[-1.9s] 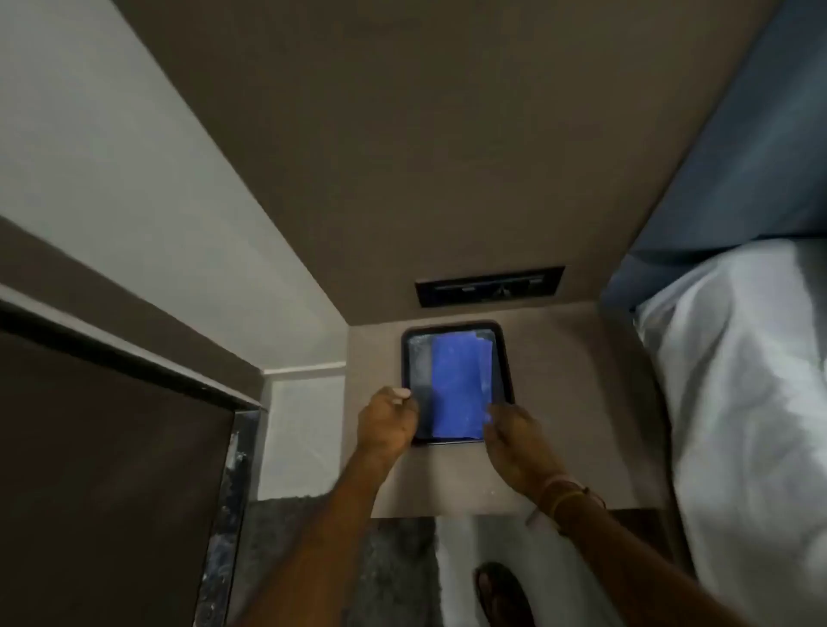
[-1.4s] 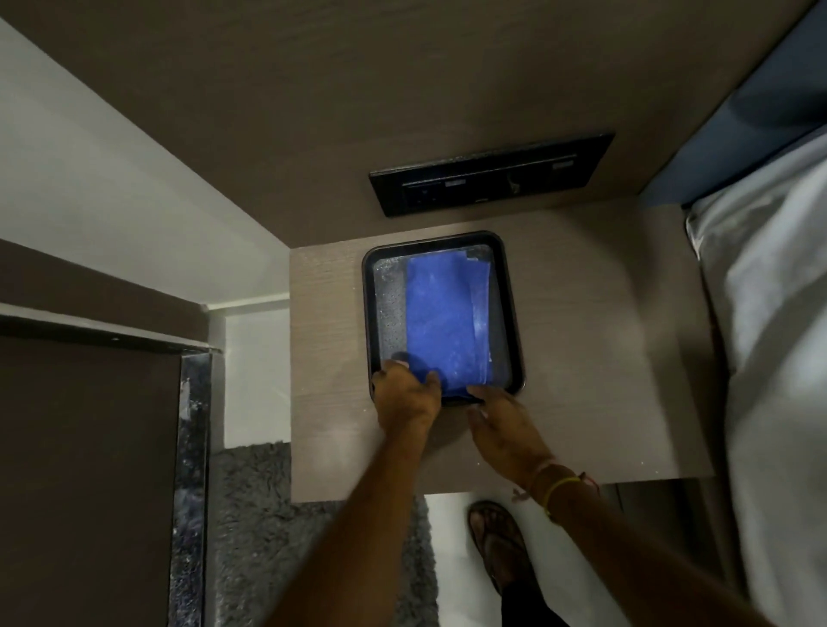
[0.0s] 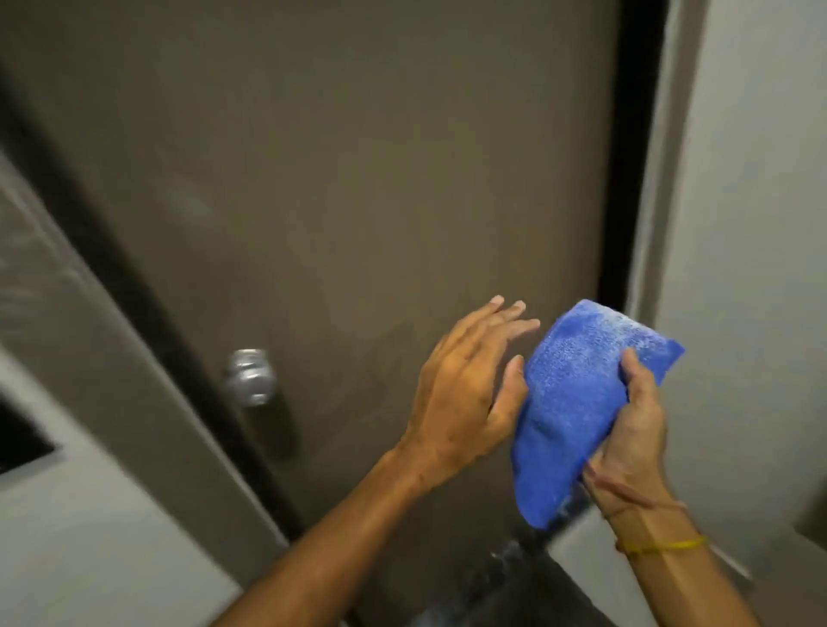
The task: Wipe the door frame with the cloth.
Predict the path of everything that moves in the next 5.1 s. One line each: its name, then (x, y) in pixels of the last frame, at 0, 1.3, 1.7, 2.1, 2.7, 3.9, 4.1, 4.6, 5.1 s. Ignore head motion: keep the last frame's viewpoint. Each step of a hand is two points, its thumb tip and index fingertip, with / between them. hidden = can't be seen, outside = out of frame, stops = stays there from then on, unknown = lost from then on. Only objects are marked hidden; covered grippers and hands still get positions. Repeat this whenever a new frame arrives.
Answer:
blue cloth: (581, 401) (31, 345) outside outside outside outside outside outside outside
left hand: (508, 356)/(524, 319) outside outside outside outside outside outside outside outside
right hand: (625, 351)/(568, 344) outside/(56, 233) outside outside outside outside outside outside outside

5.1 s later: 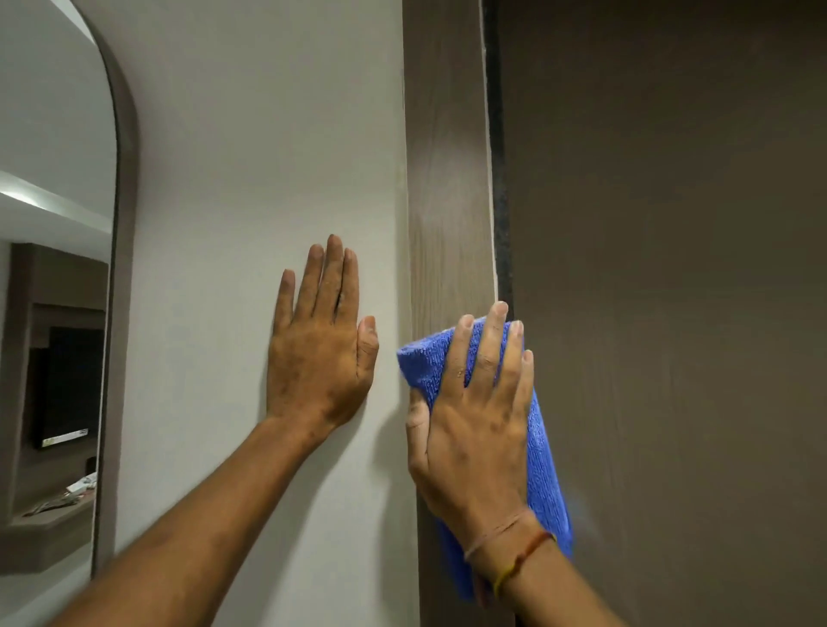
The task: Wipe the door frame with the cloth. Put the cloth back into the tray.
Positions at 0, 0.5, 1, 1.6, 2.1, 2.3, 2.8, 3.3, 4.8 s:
blue cloth: (486, 452) (482, 444) (474, 352) (481, 427) (479, 392) (483, 427) (484, 449) (484, 436) hidden
right hand: (420, 389)/(471, 327) (420, 377)/(471, 313) (414, 290)/(472, 234) (417, 359)/(471, 296) (418, 325)/(475, 266) (422, 360)/(473, 301) (427, 380)/(479, 322) (421, 361)/(477, 304) unknown

